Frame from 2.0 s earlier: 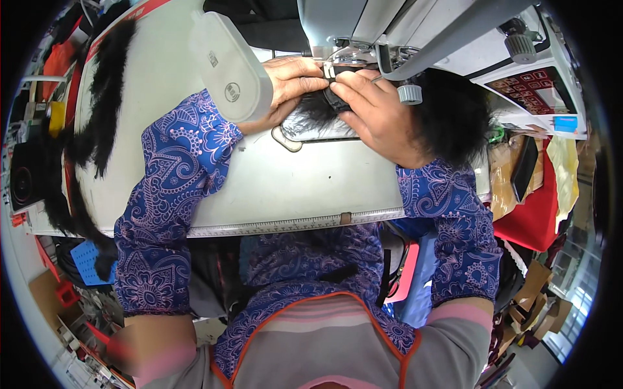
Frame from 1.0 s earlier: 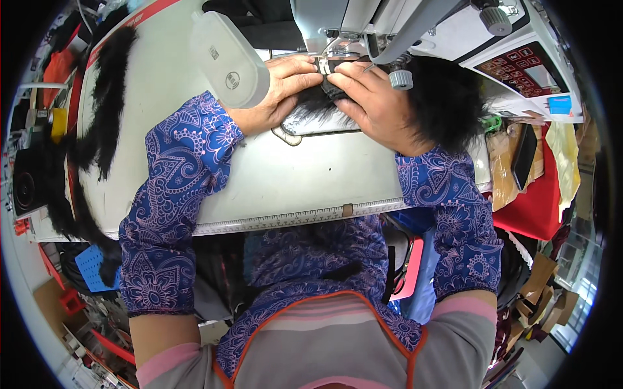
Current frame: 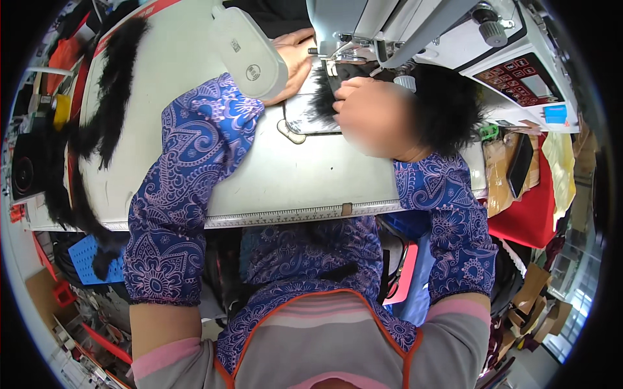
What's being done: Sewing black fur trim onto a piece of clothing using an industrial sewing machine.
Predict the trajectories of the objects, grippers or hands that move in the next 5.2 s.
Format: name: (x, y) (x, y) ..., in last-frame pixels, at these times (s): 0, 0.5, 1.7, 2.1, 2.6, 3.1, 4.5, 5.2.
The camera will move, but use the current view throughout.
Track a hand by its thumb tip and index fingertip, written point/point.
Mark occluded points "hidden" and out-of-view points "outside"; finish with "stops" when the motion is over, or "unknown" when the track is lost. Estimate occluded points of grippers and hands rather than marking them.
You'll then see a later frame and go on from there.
black garment with fur trim: (273, 15) outside (139, 26) (130, 33) (117, 50) (104, 87) (120, 72) (179, 69)
black fur cuff ring: (331, 88) hidden outside (137, 64) (173, 115) (168, 137) (444, 105) (444, 105)
left hand: (318, 58)/(311, 59) (198, 8)/(184, 5) (256, 18)/outside (112, 72)/(117, 55) (90, 83)/(101, 72) (49, 90)/(62, 73) (166, 136)/(137, 104) (150, 81)/(139, 76)
right hand: (345, 116)/(339, 101) (400, 57)/(405, 47) (379, 97)/(381, 93) (336, 121)/(333, 112) (198, 92)/(189, 79) (210, 133)/(200, 124) (184, 113)/(177, 92) (185, 62)/(184, 53)

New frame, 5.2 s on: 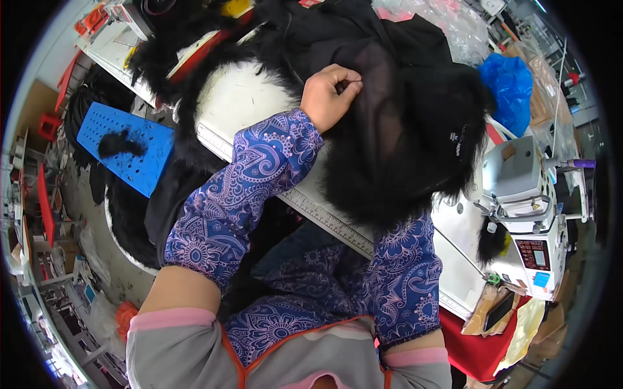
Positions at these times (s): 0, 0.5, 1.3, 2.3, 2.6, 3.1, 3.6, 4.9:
black garment with fur trim: (389, 107) (379, 101) (355, 89) (364, 54) (383, 69) (376, 86) (376, 86) (356, 79)
black fur cuff ring: (492, 240) (492, 240) (492, 240) (494, 235) (499, 247) (442, 261) (431, 269) (409, 274)
left hand: (357, 86)/(352, 73) (375, 195)/(377, 193) (285, 58)/(292, 53) (362, 118)/(384, 98) (369, 124)/(384, 117) (413, 233)/(412, 231) (409, 253)/(412, 239) (420, 206)/(422, 195)
right hand: (367, 93)/(364, 83) (346, 65)/(343, 55) (394, 209)/(387, 187) (475, 238)/(483, 234) (485, 251)/(490, 251) (435, 255)/(434, 246) (418, 252)/(420, 244) (393, 278)/(401, 270)

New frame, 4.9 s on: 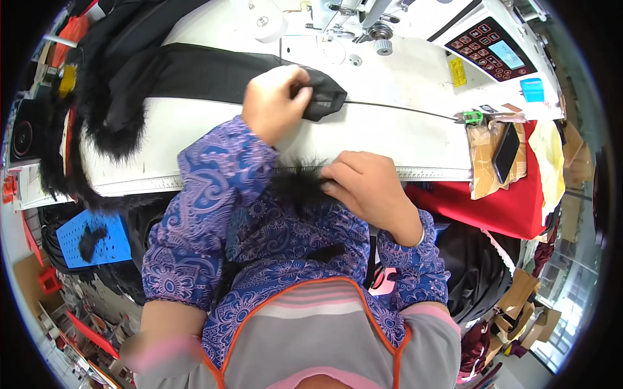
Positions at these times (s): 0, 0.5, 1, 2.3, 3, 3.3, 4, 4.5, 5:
black garment with fur trim: (131, 58) (127, 70) (128, 71) (127, 75) (126, 72) (126, 61) (126, 29) (136, 43) (132, 39)
black fur cuff ring: (304, 185) (270, 204) (277, 163) (282, 129) (267, 131) (273, 94) (277, 76) (289, 73) (309, 55)
left hand: (310, 92)/(303, 80) (259, 116)/(257, 103) (263, 133)/(273, 123) (267, 78)/(281, 94) (248, 113)/(251, 89) (281, 60)/(284, 42) outside (288, 84)/(294, 58) (303, 50)/(311, 35)
right hand: (328, 189)/(327, 176) (301, 213)/(296, 201) (303, 141)/(304, 132) (303, 131)/(312, 123) (311, 119)/(317, 115) (307, 105)/(300, 93) (310, 107)/(305, 96) (316, 100)/(307, 87) (335, 83)/(330, 70)

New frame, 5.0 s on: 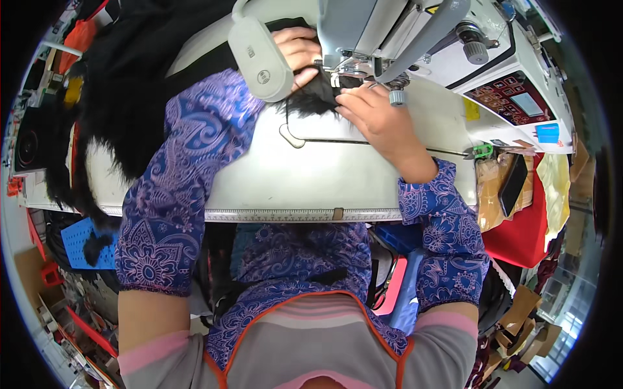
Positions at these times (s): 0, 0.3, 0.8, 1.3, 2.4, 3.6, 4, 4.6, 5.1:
black garment with fur trim: (136, 63) (146, 65) (144, 72) (143, 76) (142, 72) (143, 70) stops
black fur cuff ring: (319, 92) (330, 92) (332, 101) (330, 101) (334, 95) (340, 87) (335, 86) (329, 96) (328, 102)
left hand: (314, 78)/(322, 62) (307, 111)/(318, 98) (310, 103)/(319, 94) (309, 109)/(316, 98) (310, 99)/(329, 89) (310, 90)/(329, 82) (308, 90)/(316, 81) (306, 85)/(318, 76) (317, 103)/(319, 95)
right hand: (345, 116)/(342, 102) (339, 113)/(343, 107) (345, 117)/(344, 108) (342, 117)/(341, 108) (357, 113)/(343, 100) (363, 98)/(348, 87) (365, 103)/(354, 93) (355, 112)/(348, 101) (356, 109)/(347, 102)

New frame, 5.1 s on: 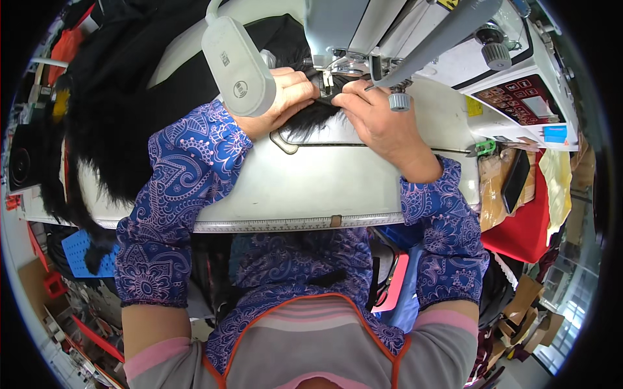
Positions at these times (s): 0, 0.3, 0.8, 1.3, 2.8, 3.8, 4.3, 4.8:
black garment with fur trim: (122, 78) (123, 76) (123, 74) (122, 76) (119, 78) (122, 78) (121, 80) (117, 90)
black fur cuff ring: (319, 101) (321, 103) (312, 98) (319, 100) (315, 81) (324, 98) (323, 102) (318, 103)
left hand: (308, 102)/(310, 94) (294, 117)/(305, 108) (282, 106)/(291, 97) (297, 109)/(311, 103) (292, 81)/(304, 71) (297, 110)/(315, 102) (302, 108)/(315, 98) (294, 95)/(305, 88)
right hand: (350, 107)/(340, 100) (354, 111)/(344, 105) (347, 120)/(332, 110) (354, 116)/(339, 106) (364, 94)/(346, 84) (350, 114)/(339, 108) (346, 110)/(336, 105) (346, 113)/(329, 103)

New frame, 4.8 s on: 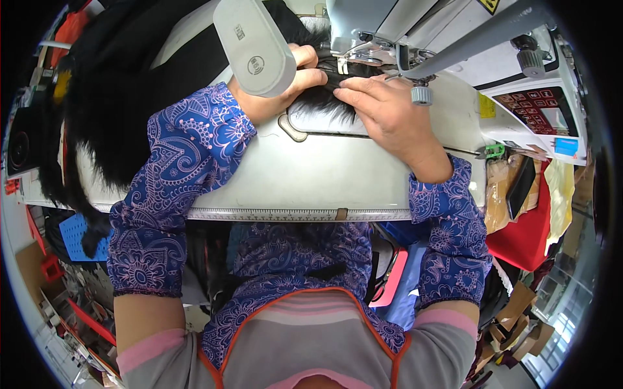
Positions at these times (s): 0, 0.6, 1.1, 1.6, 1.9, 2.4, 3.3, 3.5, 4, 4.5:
black fur cuff ring: (329, 91) (334, 91) (333, 89) (336, 90) (334, 86) (336, 87) (335, 82) (334, 79) (336, 87) (323, 97)
left hand: (305, 82)/(317, 75) (314, 99)/(326, 89) (306, 88)/(324, 82) (307, 91)/(325, 85) (308, 85)/(327, 81) (310, 89)/(328, 82) (306, 79)/(325, 73) (307, 76)/(325, 70) (303, 89)/(316, 82) (303, 97)/(318, 84)
right hand: (358, 103)/(341, 93) (361, 104)/(349, 96) (361, 102)/(349, 93) (364, 96)/(353, 88) (366, 91)/(352, 82) (366, 99)/(352, 90) (371, 93)/(354, 81) (370, 91)/(353, 76) (368, 93)/(362, 82) (356, 108)/(350, 101)

